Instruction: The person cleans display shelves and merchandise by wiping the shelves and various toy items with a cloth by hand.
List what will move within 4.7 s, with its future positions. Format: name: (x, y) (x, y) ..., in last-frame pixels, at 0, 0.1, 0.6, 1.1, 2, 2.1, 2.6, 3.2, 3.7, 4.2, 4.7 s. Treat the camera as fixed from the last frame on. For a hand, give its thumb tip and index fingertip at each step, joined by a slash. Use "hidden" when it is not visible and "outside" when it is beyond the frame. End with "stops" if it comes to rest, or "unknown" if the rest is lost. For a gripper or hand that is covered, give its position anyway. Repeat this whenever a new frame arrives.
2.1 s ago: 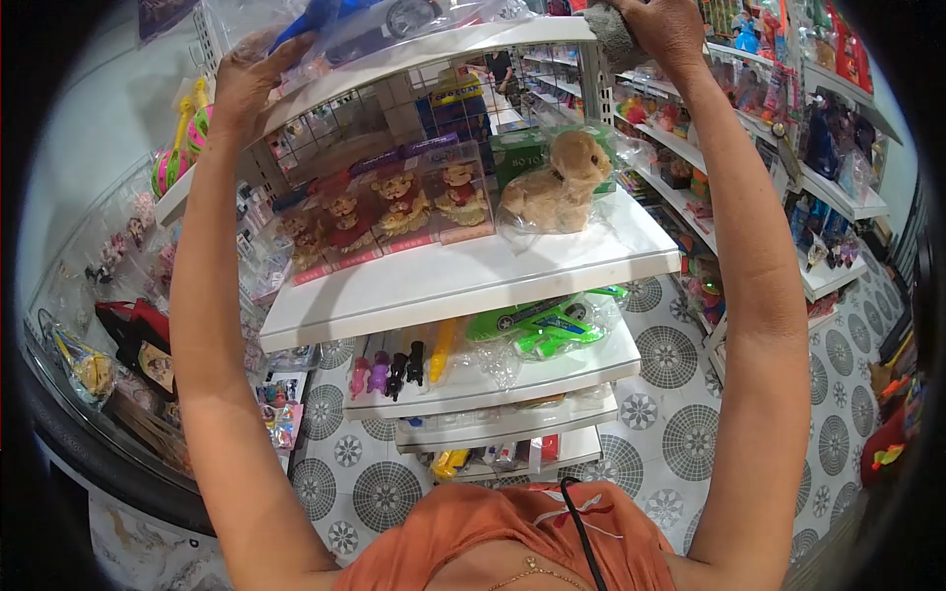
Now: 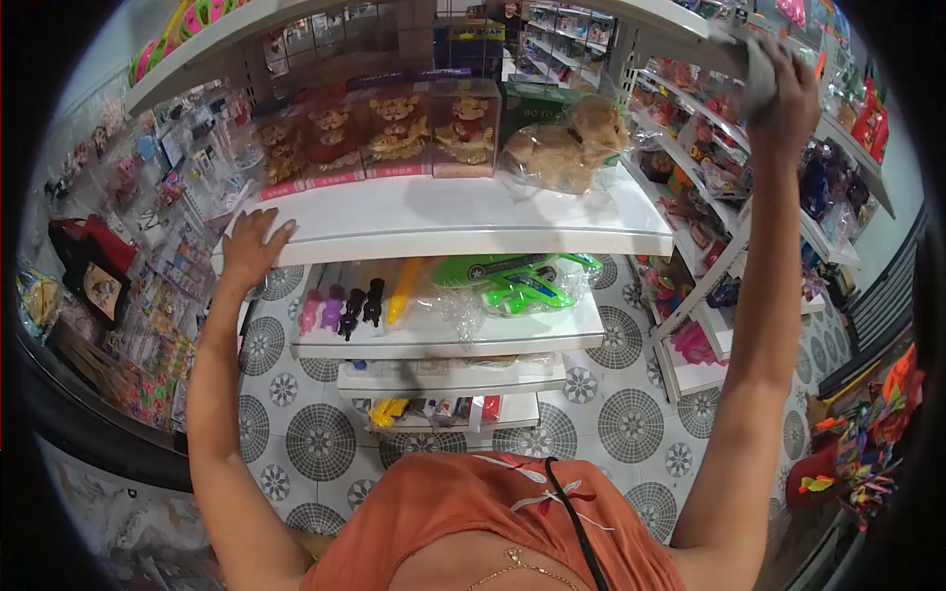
grey cleaning cloth: (751, 71) (686, 137) (464, 217) (280, 213) (509, 243) (584, 240) (624, 172) (643, 224) (642, 221) (644, 215) (646, 214)
left hand: (289, 230)/(274, 211) (284, 232)/(270, 215) (243, 242)/(232, 229) (203, 247)/(200, 232) (235, 233)/(233, 221) (234, 236)/(234, 222) (232, 236)/(233, 222) (234, 236)/(235, 224) (232, 237)/(235, 225) (228, 240)/(234, 228) (230, 252)/(214, 239)
right hand: (756, 53)/(762, 38) (708, 96)/(706, 85) (455, 218)/(468, 201) (276, 218)/(284, 206) (511, 252)/(510, 225) (582, 239)/(588, 219) (623, 181)/(623, 172) (635, 201)/(646, 200) (637, 201)/(649, 199) (637, 200)/(652, 198) (636, 198)/(652, 192)

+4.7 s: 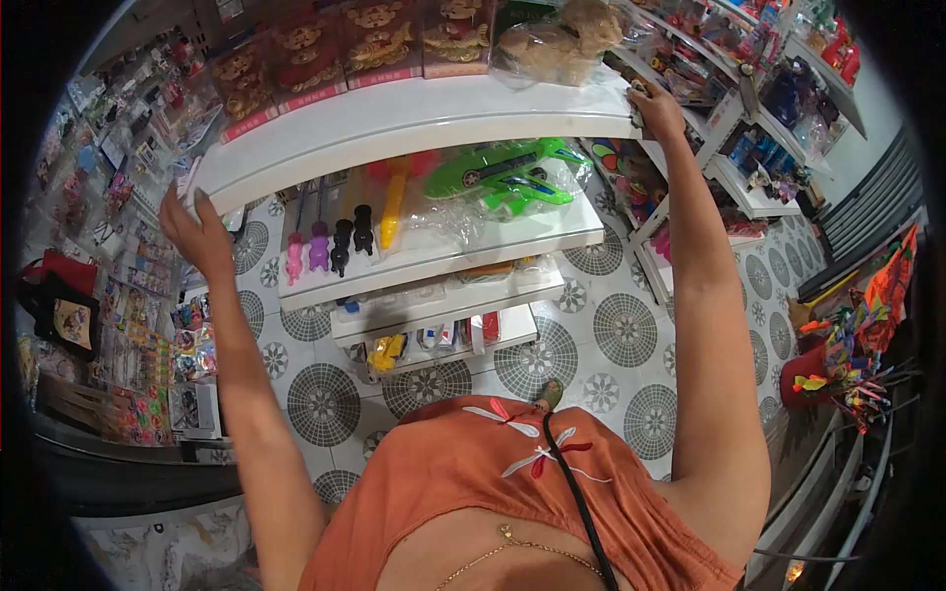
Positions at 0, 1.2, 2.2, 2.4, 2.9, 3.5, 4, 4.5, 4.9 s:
grey cleaning cloth: (639, 106) (639, 111) (638, 108) (637, 108) (638, 108) (637, 105) (636, 105) (640, 106) (586, 204)
green toy airplane in plastic bag: (503, 173) (503, 173) (514, 173) (513, 171) (513, 173) (516, 175) (512, 178) (469, 249) (464, 269)
left hand: (202, 196)/(181, 188) (447, 163)/(455, 181) (452, 153)/(461, 163) (451, 151)/(468, 155) (453, 161)/(467, 165) (456, 167)/(469, 165) (445, 186)/(456, 178) (384, 291)/(406, 271) (388, 315)/(403, 294)
right hand: (629, 91)/(641, 87) (630, 92)/(640, 88) (631, 94)/(647, 85) (631, 94)/(644, 87) (631, 92)/(644, 88) (633, 93)/(644, 87) (634, 92)/(644, 88) (650, 86)/(655, 85) (603, 176)/(598, 176)

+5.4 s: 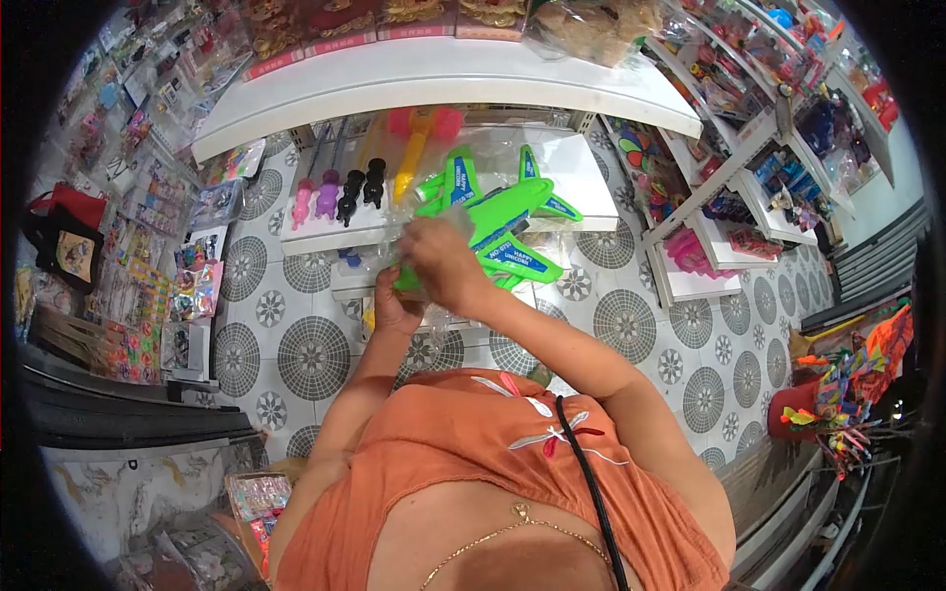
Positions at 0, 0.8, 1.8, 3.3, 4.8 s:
grey cleaning cloth: (448, 225) (418, 195) (547, 215) (545, 291) hidden
green toy airplane in plastic bag: (491, 222) (470, 225) (477, 223) (493, 222) (513, 233)
left hand: (391, 268)/(410, 250) (394, 273)/(413, 255) (394, 259)/(415, 244) (407, 257)/(436, 246) (443, 255)/(457, 247)
right hand: (423, 258)/(412, 242) (435, 201)/(419, 184) (559, 218)/(562, 205) (577, 255)/(550, 251) (547, 259)/(540, 259)

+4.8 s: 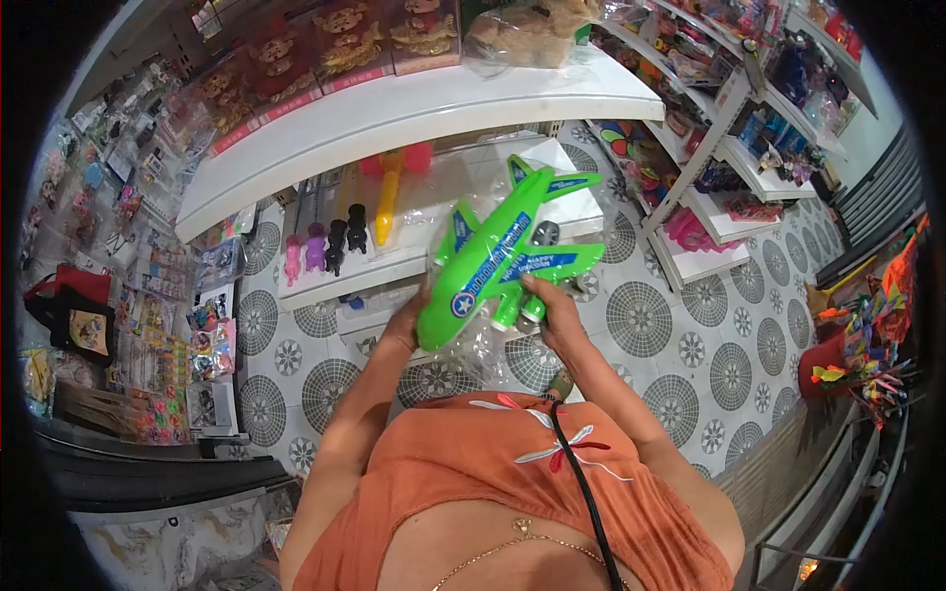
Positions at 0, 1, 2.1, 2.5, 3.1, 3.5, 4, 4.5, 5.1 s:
grey cleaning cloth: hidden hidden hidden hidden (590, 335) (581, 310) (563, 313) (558, 359) (558, 372)
green toy airplane in plastic bag: (491, 259) (496, 274) (510, 282) (490, 263) (518, 198) (505, 182) (512, 173) stops
left hand: (427, 292)/(442, 280) (408, 347)/(447, 328) (411, 343)/(442, 327) (417, 334)/(441, 320) (487, 226)/(476, 210) (487, 185)/(485, 184) (439, 193)/(431, 193) (388, 216)/(358, 211) (401, 217)/(384, 209)
right hand: (527, 279)/(521, 279) (595, 269)/(578, 266) (588, 213)/(571, 204) (517, 309)/(498, 307) (610, 313)/(597, 310) (597, 287)/(585, 287) (575, 288)/(561, 292) (562, 348)/(553, 352) (566, 363)/(555, 369)

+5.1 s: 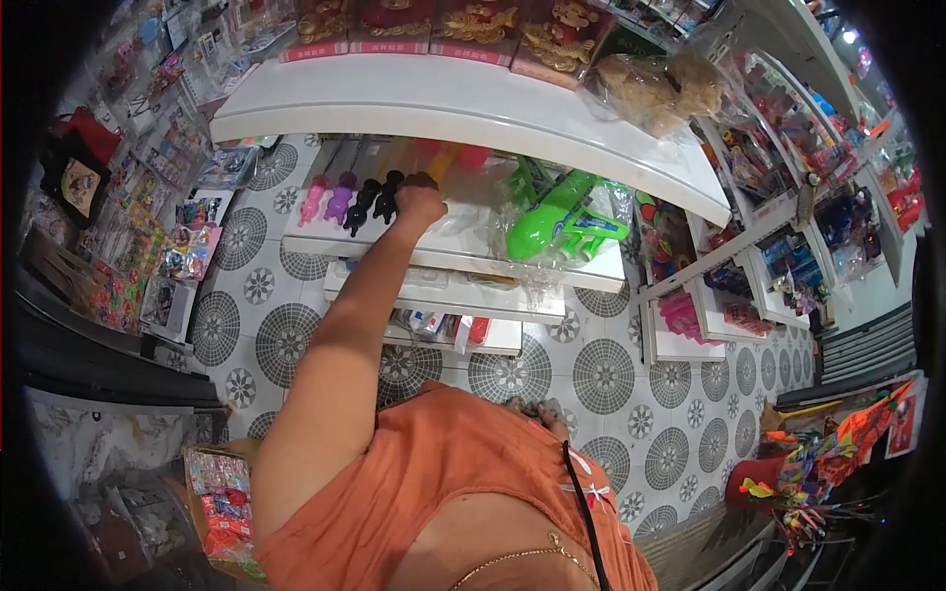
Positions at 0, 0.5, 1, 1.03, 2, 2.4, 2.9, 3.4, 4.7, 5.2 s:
grey cleaning cloth: (532, 409) (557, 421) (541, 402) (542, 401) (488, 380) (590, 344) (519, 458) (686, 394) (645, 474) (698, 490)
pink and yellow toy hammer in plastic bag: (442, 163) (447, 159) (449, 153) (450, 153) (538, 310) (564, 392) (541, 333) (614, 415) (670, 364) (675, 367)
left hand: (439, 203)/(424, 188) (448, 187)/(432, 172) (451, 176)/(443, 154) (449, 183)/(441, 162) (469, 381)/(474, 348) (506, 431)/(521, 399) (498, 404)/(496, 378) (559, 441)/(574, 442) (627, 414)/(635, 372) (626, 431)/(636, 382)
right hand: (543, 405)/(530, 405) (544, 413)/(536, 412) (531, 409)/(532, 402) (532, 408)/(533, 399) (513, 395)/(508, 371) (599, 364)/(610, 337) (546, 466)/(537, 449) (663, 415)/(696, 393) (638, 480)/(634, 458) (678, 494)/(713, 486)

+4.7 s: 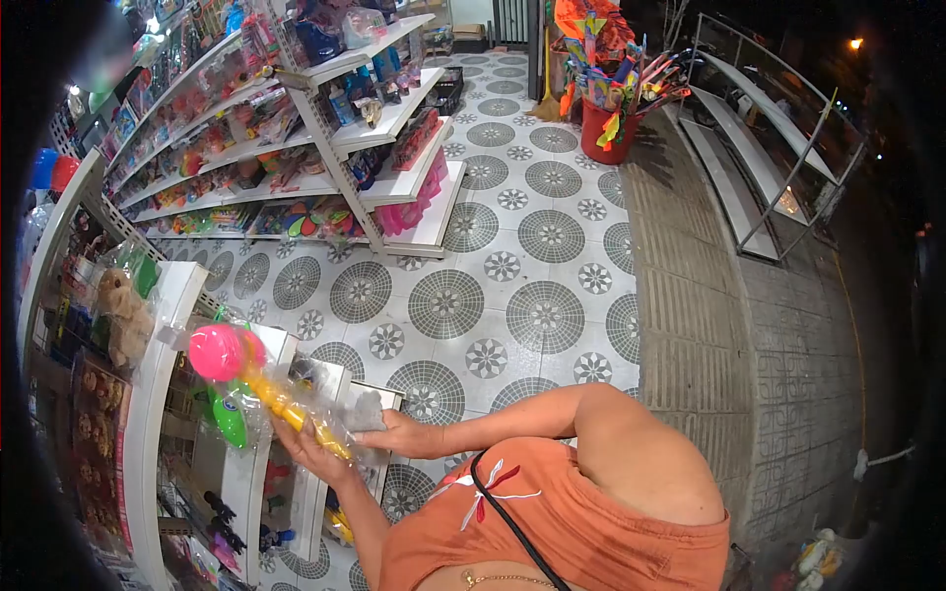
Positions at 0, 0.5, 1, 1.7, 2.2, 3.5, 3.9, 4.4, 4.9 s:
grey cleaning cloth: (364, 415) (331, 403) (320, 425) (350, 457) (353, 503) (365, 459) (353, 475) (352, 453) (274, 492)
pink and yellow toy hammer in plastic bag: (263, 384) (250, 395) (249, 421) (275, 459) (242, 489) (203, 455) stops
toy sword with black bear handle and gold blade: (222, 529) (222, 529) (222, 529) (222, 529) (222, 529) (222, 529) (200, 518) (217, 524) (286, 482)
left hand: (304, 426)/(277, 409) (319, 429)/(267, 424) (323, 450)/(280, 448) (331, 471)/(300, 477) (290, 500)/(261, 501) (196, 472)/(190, 477) (205, 510)/(205, 513) (215, 526)/(213, 521) (306, 508)/(299, 496)
right hand: (352, 435)/(342, 427) (339, 420)/(317, 393) (330, 439)/(317, 417) (362, 488)/(347, 474) (362, 519)/(352, 508) (370, 473)/(364, 458) (362, 490)/(349, 469) (354, 465)/(346, 449) (285, 502)/(270, 488)

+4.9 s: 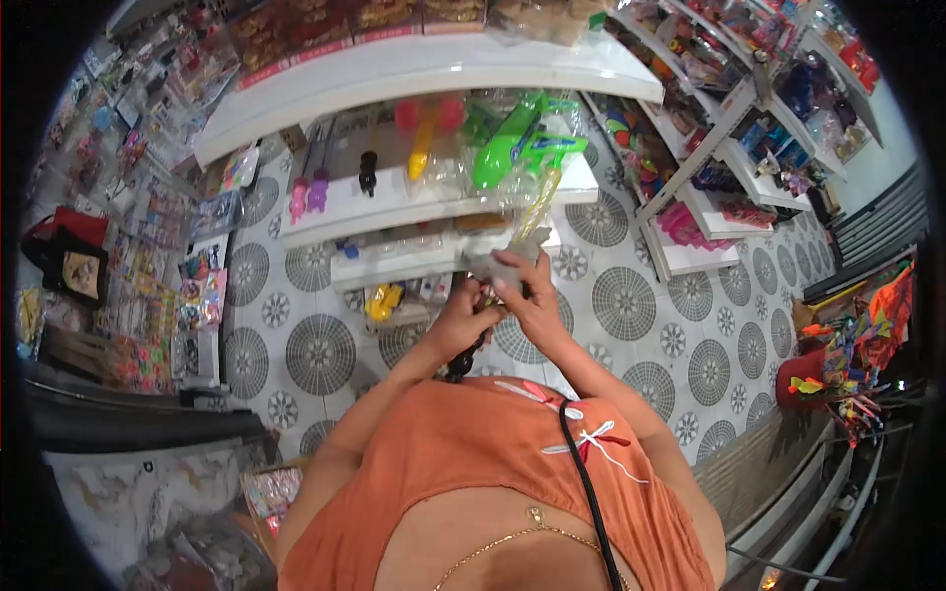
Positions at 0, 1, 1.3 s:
grey cleaning cloth: (506, 266) (639, 292) (616, 292)
toy sword with black bear handle and gold blade: (506, 269) (599, 341) (585, 323)
left hand: (502, 309)/(502, 292) (580, 382)/(585, 359) (565, 388)/(553, 375)
right hand: (502, 285)/(505, 259) (651, 273)/(643, 258) (623, 277)/(615, 262)

